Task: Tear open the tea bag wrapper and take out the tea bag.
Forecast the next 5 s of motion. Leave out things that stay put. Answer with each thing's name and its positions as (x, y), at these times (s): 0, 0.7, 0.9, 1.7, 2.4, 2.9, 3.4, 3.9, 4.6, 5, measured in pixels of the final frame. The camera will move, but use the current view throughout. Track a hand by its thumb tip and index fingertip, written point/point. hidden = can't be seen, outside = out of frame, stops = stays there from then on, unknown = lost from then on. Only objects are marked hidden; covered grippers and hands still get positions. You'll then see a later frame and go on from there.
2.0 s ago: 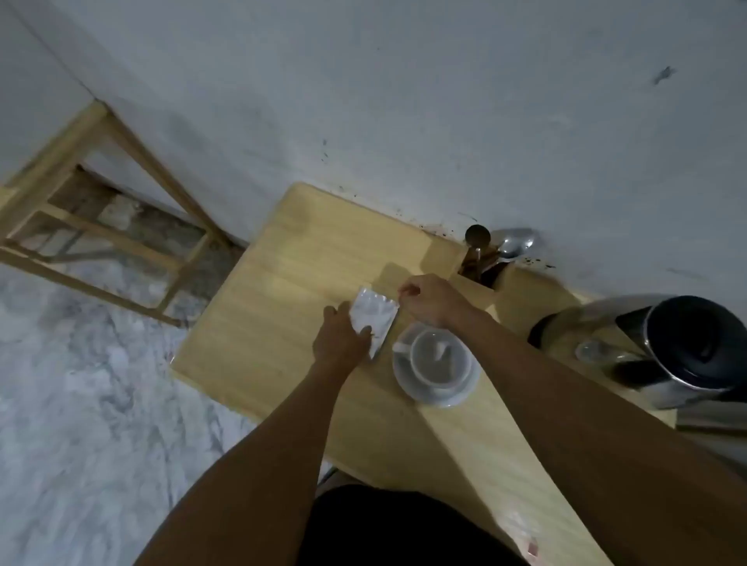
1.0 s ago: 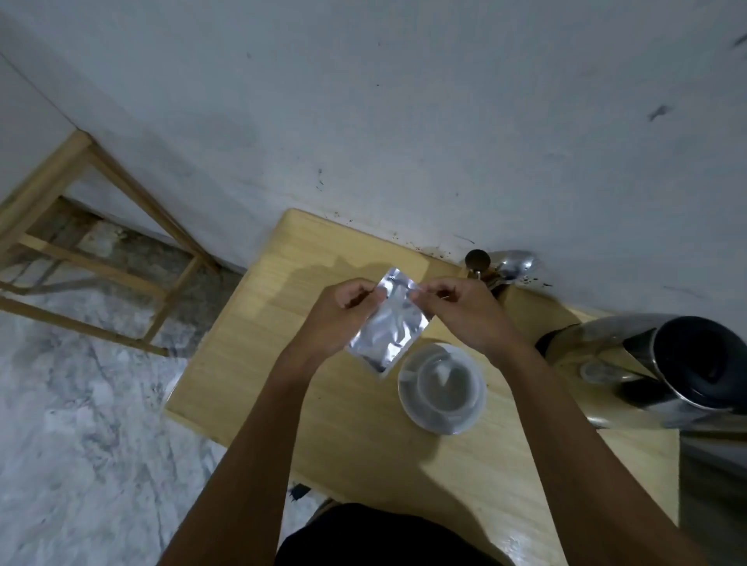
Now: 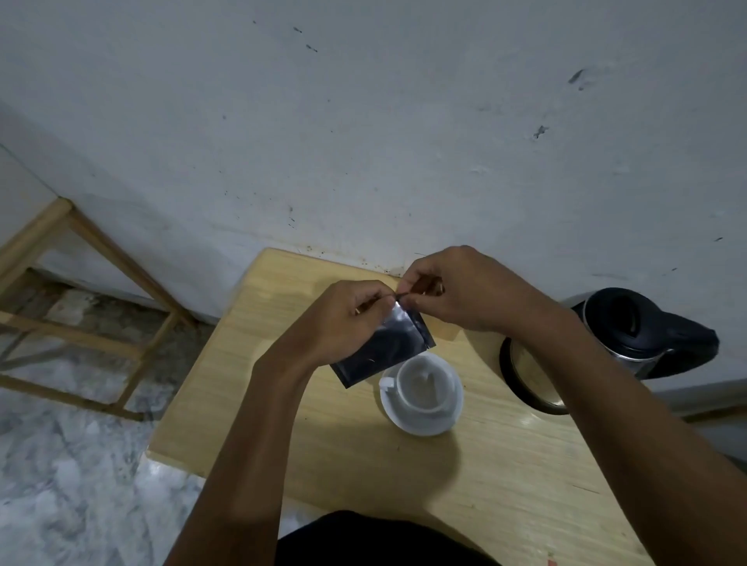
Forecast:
silver foil sachet: (383, 343) (376, 345) (376, 346) (374, 338) (379, 343) (373, 332) (379, 345) (377, 329) (378, 328) (379, 315)
left hand: (392, 295)/(401, 311) (376, 281)/(388, 302) (374, 280)/(385, 303) (372, 267)/(382, 294) (379, 268)/(391, 296) (373, 275)/(385, 303) (384, 282)/(402, 299) (380, 284)/(398, 289) (383, 286)/(405, 292) (389, 275)/(399, 293)
right hand: (399, 299)/(398, 297) (385, 287)/(382, 289) (390, 292)/(393, 298) (393, 274)/(391, 273) (391, 285)/(392, 285) (394, 278)/(393, 277) (405, 274)/(403, 276) (399, 270)/(397, 273) (398, 283)/(393, 274) (403, 282)/(404, 281)

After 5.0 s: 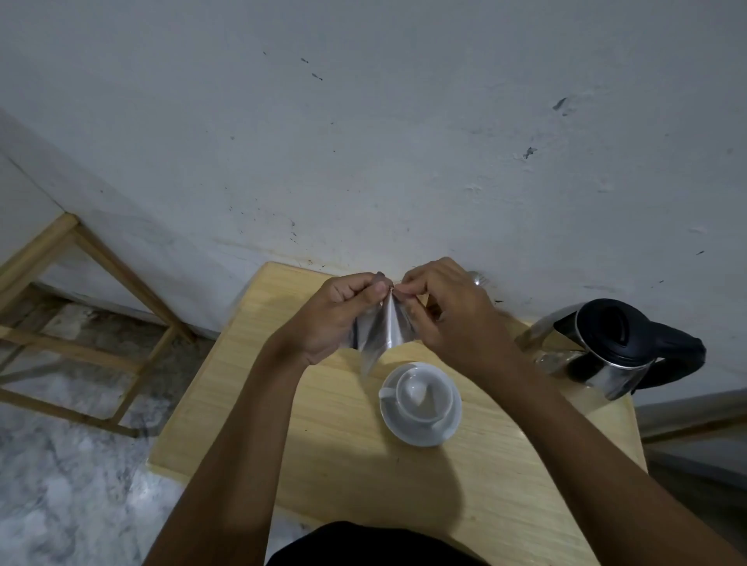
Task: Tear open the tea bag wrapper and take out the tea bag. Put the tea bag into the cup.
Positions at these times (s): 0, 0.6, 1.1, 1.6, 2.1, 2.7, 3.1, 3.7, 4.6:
silver foil sachet: (379, 323) (343, 328) (328, 339) (315, 367) (333, 362) (433, 365) (468, 390) (449, 384) (432, 382)
narrow foil strip: hidden (387, 303) (394, 353) (357, 372) (360, 378) stops
left hand: (389, 285)/(399, 302) (344, 285)/(355, 304) (320, 306)/(331, 318) (305, 337)/(317, 341) (320, 333)/(328, 333) (422, 353)/(426, 359) (403, 368)/(402, 364) (389, 393)/(389, 389) (413, 375)/(414, 372)
right hand: (402, 292)/(403, 291) (412, 307)/(413, 309) (402, 333)/(404, 331) (364, 360)/(363, 363) (383, 317)/(375, 323) (454, 368)/(449, 366) (483, 407)/(479, 402) (463, 389)/(475, 388) (444, 371)/(443, 364)

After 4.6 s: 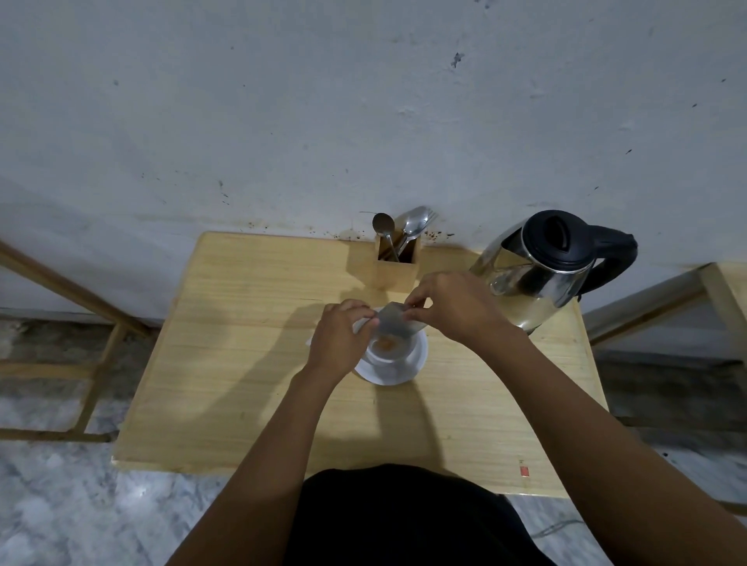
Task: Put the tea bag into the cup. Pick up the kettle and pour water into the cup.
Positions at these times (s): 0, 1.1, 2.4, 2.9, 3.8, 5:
silver foil sachet: (394, 322) (392, 313) (392, 312) (391, 309) (328, 325) (313, 342)
left hand: (375, 320)/(376, 316) (371, 321)/(374, 319) (368, 313)/(371, 312) (367, 311)/(371, 307) (318, 324)/(322, 335) (367, 327)/(370, 336)
right hand: (403, 308)/(402, 302) (413, 299)/(409, 292) (417, 298)/(419, 300) (416, 302)/(415, 305) (358, 355)/(362, 328) (416, 323)/(420, 302)

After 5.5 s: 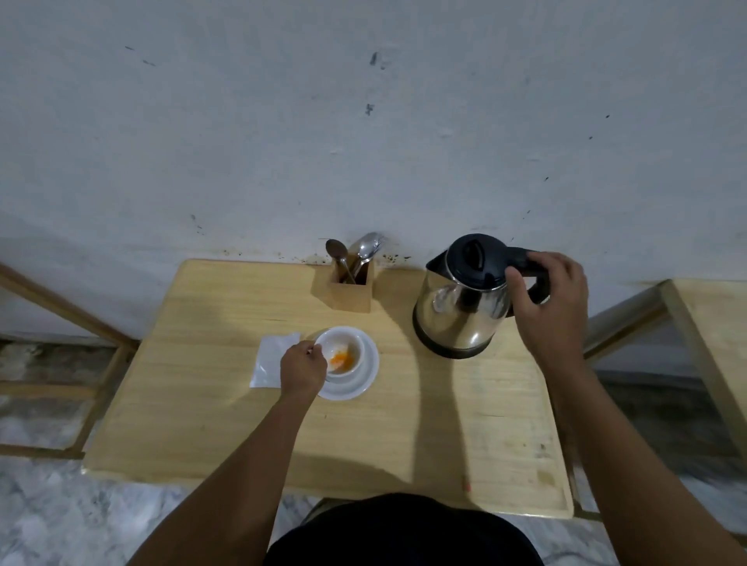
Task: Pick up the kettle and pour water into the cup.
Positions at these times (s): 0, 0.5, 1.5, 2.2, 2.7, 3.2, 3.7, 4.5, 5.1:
steel kettle with black lid and handle: (467, 294) (472, 294) (446, 301) (426, 323) (430, 321) (435, 322) (443, 323) stops
right hand: (513, 270)/(527, 257) (508, 262)/(518, 269) (441, 265)/(494, 265) (369, 286)/(426, 274) (361, 295)/(408, 268) (366, 295)/(414, 268) (370, 297)/(419, 270) (367, 297)/(413, 265) (367, 292)/(416, 262)

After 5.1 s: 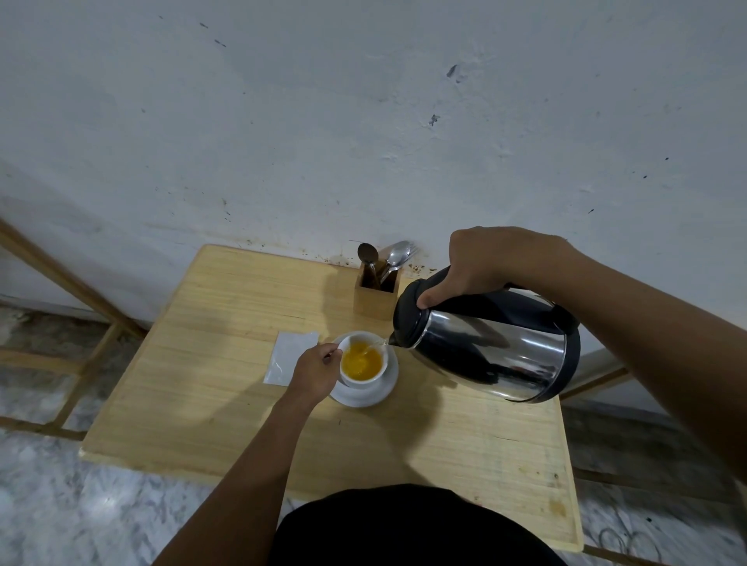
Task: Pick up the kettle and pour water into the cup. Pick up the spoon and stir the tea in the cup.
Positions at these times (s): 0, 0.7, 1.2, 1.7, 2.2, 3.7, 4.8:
steel kettle with black lid and handle: (486, 338) (483, 345) (486, 333) (495, 304) (484, 313) (508, 313) (508, 313)
small metal teaspoon: (371, 265) (371, 265) (371, 265) (371, 265) (371, 265) (372, 264) (402, 265)
left hand: (337, 348)/(339, 345) (337, 349)/(340, 346) (335, 349)/(344, 360) (335, 349)/(343, 365) (332, 349)/(343, 364) (339, 348)/(334, 357) (339, 348)/(342, 351)
right hand: (415, 303)/(467, 278) (423, 305)/(479, 284) (500, 290)/(549, 300) (557, 278)/(568, 295) (543, 282)/(555, 302) (370, 267)/(372, 271) (397, 268)/(396, 263)

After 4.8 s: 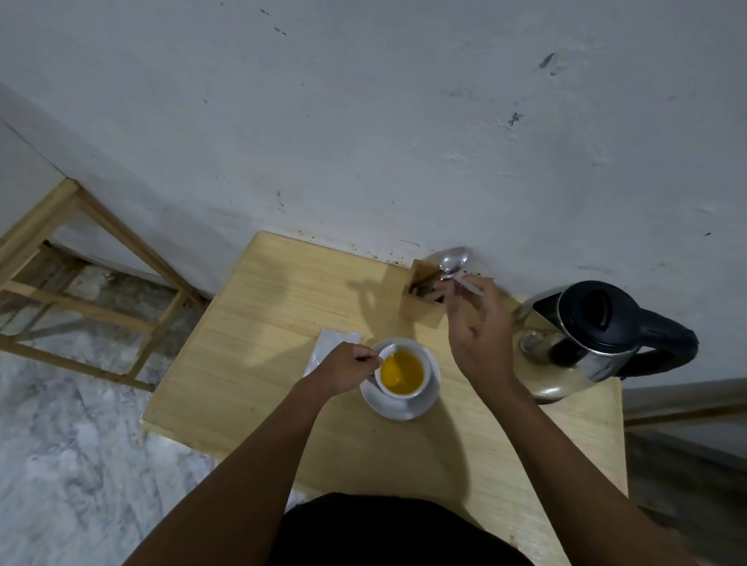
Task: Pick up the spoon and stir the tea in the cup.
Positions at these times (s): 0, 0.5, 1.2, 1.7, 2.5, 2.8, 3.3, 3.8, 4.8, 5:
small metal teaspoon: (458, 281) (437, 376) (421, 390) (416, 373) (414, 379) (419, 367) (420, 364) (419, 372) (435, 377) (436, 377)
left hand: (380, 357)/(383, 359) (375, 359)/(379, 358) (370, 366)/(376, 367) stops
right hand: (451, 289)/(451, 281) (443, 383)/(432, 375) (437, 387)/(445, 382) (429, 353)/(436, 367) (423, 365)/(435, 376) (425, 354)/(435, 363) (428, 357)/(436, 370) (427, 374)/(425, 370) (451, 393)/(446, 390) (456, 395)/(451, 389)

